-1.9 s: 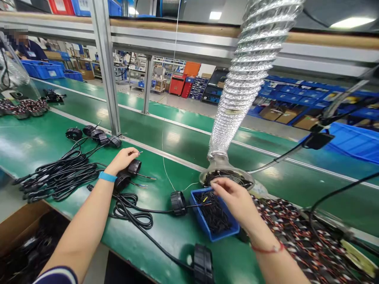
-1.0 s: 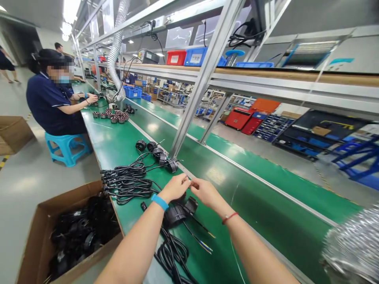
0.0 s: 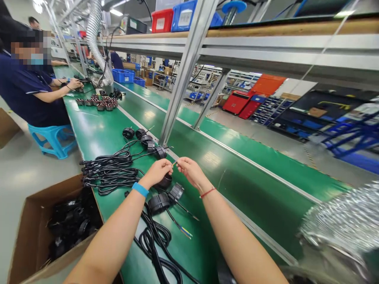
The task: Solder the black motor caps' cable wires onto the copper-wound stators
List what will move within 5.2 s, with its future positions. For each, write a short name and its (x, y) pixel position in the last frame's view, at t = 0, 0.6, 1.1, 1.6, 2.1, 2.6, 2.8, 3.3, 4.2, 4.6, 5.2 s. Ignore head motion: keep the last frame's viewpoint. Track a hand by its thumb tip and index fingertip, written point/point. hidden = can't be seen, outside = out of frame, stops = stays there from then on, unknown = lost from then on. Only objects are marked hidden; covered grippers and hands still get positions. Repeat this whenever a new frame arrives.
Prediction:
left hand: (172, 167)/(171, 169) (178, 168)/(174, 169) (176, 167)/(173, 168) (177, 168)/(173, 168) (176, 164)/(173, 168) (175, 168)/(174, 171) (175, 168)/(174, 171) (176, 168)/(174, 172) (176, 167)/(174, 170) (175, 165)/(173, 169) (172, 174)/(174, 178)

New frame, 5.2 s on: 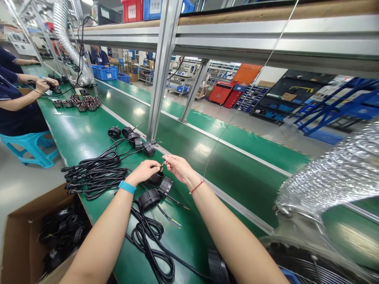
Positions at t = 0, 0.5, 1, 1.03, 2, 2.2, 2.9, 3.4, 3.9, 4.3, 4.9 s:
black motor cap with cable: (149, 150) (149, 150) (150, 156) (151, 158) (153, 160) stops
left hand: (160, 169)/(162, 172) (159, 168)/(160, 169) (143, 157)/(140, 164) (143, 156)/(140, 166) (161, 165)/(159, 162) (162, 166)/(161, 164) (158, 160)/(159, 161) (157, 156)/(157, 159) (156, 157)/(156, 160) stops
right hand: (163, 157)/(162, 158) (161, 168)/(164, 167) (241, 242)/(236, 232) (248, 253)/(244, 245) outside outside (173, 156)/(177, 159) (158, 146)/(163, 149) (158, 148)/(163, 149) (155, 153)/(159, 154) (160, 153)/(159, 153)

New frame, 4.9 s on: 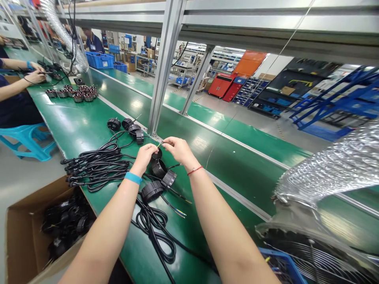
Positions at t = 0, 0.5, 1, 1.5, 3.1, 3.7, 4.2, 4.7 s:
right hand: (163, 145)/(162, 145) (163, 147)/(163, 148) (166, 149)/(163, 150) (163, 155)/(166, 154) (164, 147)/(161, 149) (163, 147)/(161, 147) (160, 140)/(162, 143) unknown

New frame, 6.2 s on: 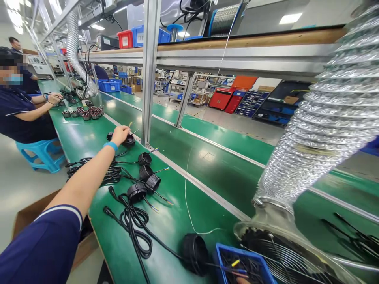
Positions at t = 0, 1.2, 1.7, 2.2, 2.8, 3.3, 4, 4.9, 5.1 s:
black motor cap with cable: (128, 140) (131, 161) (132, 161) (133, 164) (128, 158) (131, 158) (131, 158) (128, 158) (128, 159)
left hand: (131, 129)/(132, 131) (143, 154)/(145, 157) (143, 154)/(146, 156) (144, 155)/(146, 156) (141, 154)/(142, 156) (142, 155)/(142, 157) (142, 155)/(142, 157) (144, 157)/(144, 158) (144, 158)/(144, 159)

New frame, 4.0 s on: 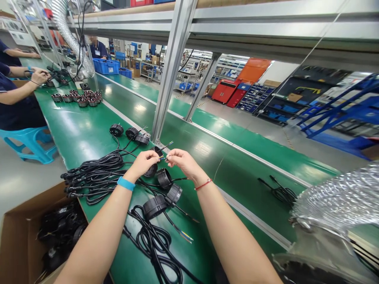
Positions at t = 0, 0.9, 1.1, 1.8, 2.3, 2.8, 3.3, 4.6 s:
right hand: (166, 158)/(168, 158) (160, 159)/(163, 160) (160, 160)/(164, 162) (157, 155)/(161, 158) (158, 154)/(159, 157) (158, 155)/(161, 159) (158, 153)/(158, 156) (162, 150)/(162, 153)

